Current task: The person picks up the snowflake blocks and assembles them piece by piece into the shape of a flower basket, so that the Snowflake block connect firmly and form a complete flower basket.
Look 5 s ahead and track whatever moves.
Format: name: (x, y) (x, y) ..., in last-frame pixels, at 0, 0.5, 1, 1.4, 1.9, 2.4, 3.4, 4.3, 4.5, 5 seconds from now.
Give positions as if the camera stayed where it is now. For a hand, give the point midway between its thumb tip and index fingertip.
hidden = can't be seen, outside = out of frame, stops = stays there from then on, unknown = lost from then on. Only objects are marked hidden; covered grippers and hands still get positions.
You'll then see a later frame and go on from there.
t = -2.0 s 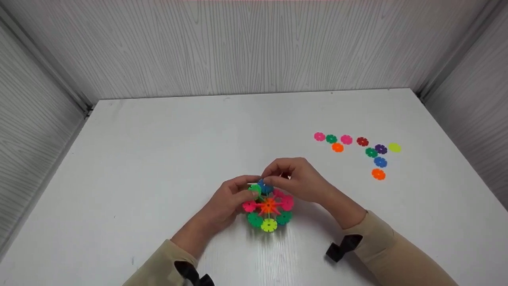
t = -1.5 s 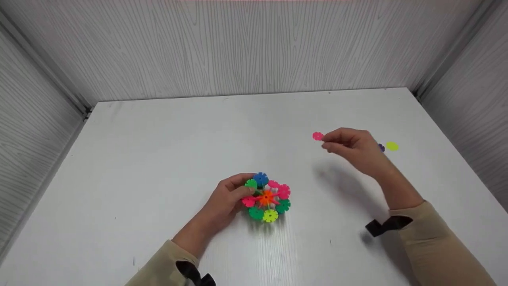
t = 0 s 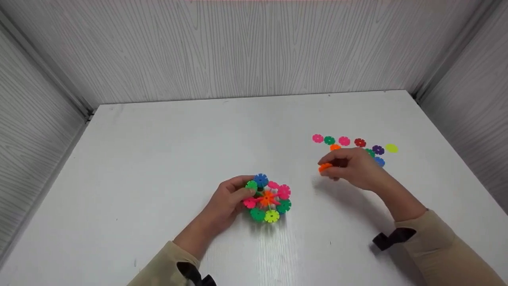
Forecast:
multicolored snowflake block basket: (268, 199) (264, 196) (264, 196) (264, 197) (264, 198) (263, 198) (260, 201) (266, 177) (265, 175) (247, 172)
orange snowflake block: (325, 168) (279, 164) (272, 173) (271, 174) (269, 179) (268, 179) (266, 184) (278, 166) (278, 165) (261, 164)
left hand: (255, 181) (252, 181) (252, 181) (252, 180) (252, 181) (252, 181) (251, 182) (253, 172) (255, 173) (234, 166)
right hand: (317, 166) (274, 162) (268, 169) (267, 170) (266, 173) (265, 174) (262, 179) (275, 159) (275, 156) (256, 156)

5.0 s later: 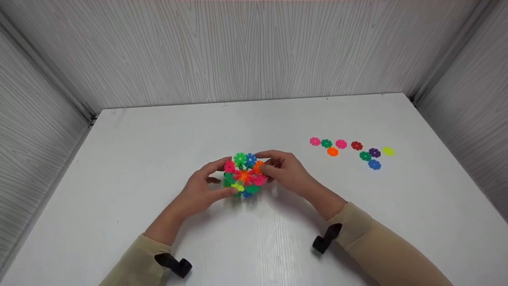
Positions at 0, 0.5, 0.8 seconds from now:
multicolored snowflake block basket: (245, 176) (227, 172) (227, 173)
orange snowflake block: (258, 168) (242, 165) (241, 165)
left hand: (232, 170) (212, 164) (208, 161)
right hand: (254, 160) (238, 158) (253, 155)

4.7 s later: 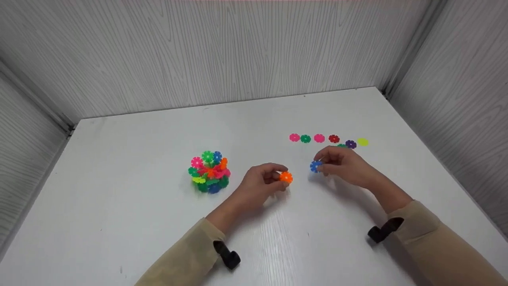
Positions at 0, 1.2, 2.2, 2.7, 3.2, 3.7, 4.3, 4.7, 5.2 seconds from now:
orange snowflake block: (286, 178) (259, 188) (248, 199) (247, 201) (247, 201) (243, 194) stops
blue snowflake block: (316, 166) (269, 184) (258, 195) (258, 196) (259, 196) (254, 191) stops
green snowflake block: (342, 146) (342, 146) (341, 147) (341, 147) (328, 154) (267, 186) (265, 189) stops
left hand: (284, 174) (258, 185) (246, 195) (245, 196) (247, 196) (242, 190) stops
right hand: (313, 161) (268, 181) (309, 149) (337, 143) (320, 154) (263, 182) (260, 186) (260, 186) (330, 136)

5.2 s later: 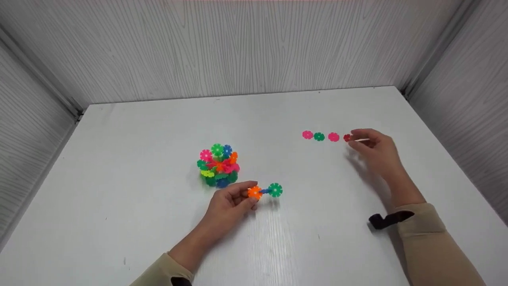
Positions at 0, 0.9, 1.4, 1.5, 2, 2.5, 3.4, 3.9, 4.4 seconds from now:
orange snowflake block: (255, 193) (255, 193) (255, 194) (254, 193) (253, 191) (253, 202) (255, 215) (249, 222) (250, 223)
blue snowflake block: (265, 191) (266, 192) (266, 191) (265, 190) (262, 186) (260, 194) (260, 205) (254, 212) (255, 213)
green snowflake block: (275, 190) (275, 190) (274, 190) (274, 188) (269, 180) (266, 186) (263, 196) (258, 202) (259, 203)
purple snowflake block: (366, 145) (365, 146) (351, 150) (337, 152) (283, 179) (277, 185) (272, 192) (267, 197) (269, 198)
right hand: (346, 135) (359, 139) (343, 147) (332, 147) (282, 176) (273, 184) (268, 190) (296, 159) (368, 131)

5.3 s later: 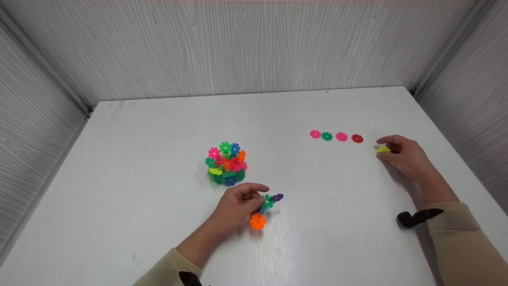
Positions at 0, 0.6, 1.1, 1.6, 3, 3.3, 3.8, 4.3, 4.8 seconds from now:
purple snowflake block: (278, 197) (275, 193) (273, 192) (273, 194) (273, 193) (274, 193) (274, 194) (271, 191) (267, 188)
yellow snowflake block: (383, 149) (291, 181) (283, 188) (283, 191) (282, 189) (283, 190) (283, 191) (278, 185) (273, 181)
red snowflake block: (357, 138) (357, 138) (357, 138) (357, 138) (357, 138) (357, 138) (358, 141) (326, 151) (283, 178)
right hand: (372, 146) (289, 174) (278, 185) (277, 187) (337, 135) (360, 129) (353, 135) (321, 150) (280, 176)

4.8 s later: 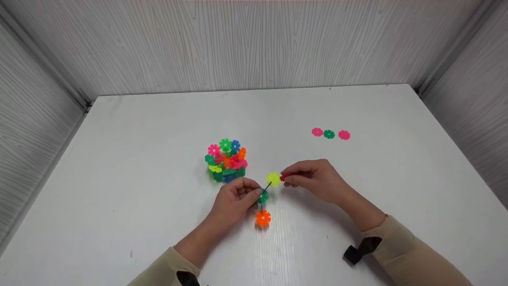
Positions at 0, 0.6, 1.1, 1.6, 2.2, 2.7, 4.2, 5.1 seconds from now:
orange snowflake block: (263, 218) (257, 231) (262, 239) (263, 235) stops
blue snowflake block: (262, 207) (256, 219) (259, 226) stops
green snowflake block: (262, 196) (254, 208) (255, 215) stops
purple snowflake block: (268, 187) (260, 197) stops
yellow snowflake block: (273, 180) (267, 190) (267, 196) (265, 193) stops
red snowflake block: (284, 177) (276, 187) (276, 192) (275, 189) stops
pink snowflake block: (344, 135) (344, 135) (344, 135) (344, 135) (344, 134) (343, 140) (284, 180) (282, 185)
right hand: (280, 175) (273, 186) (270, 191) (300, 158) (342, 128) (339, 134) (280, 176) (278, 179)

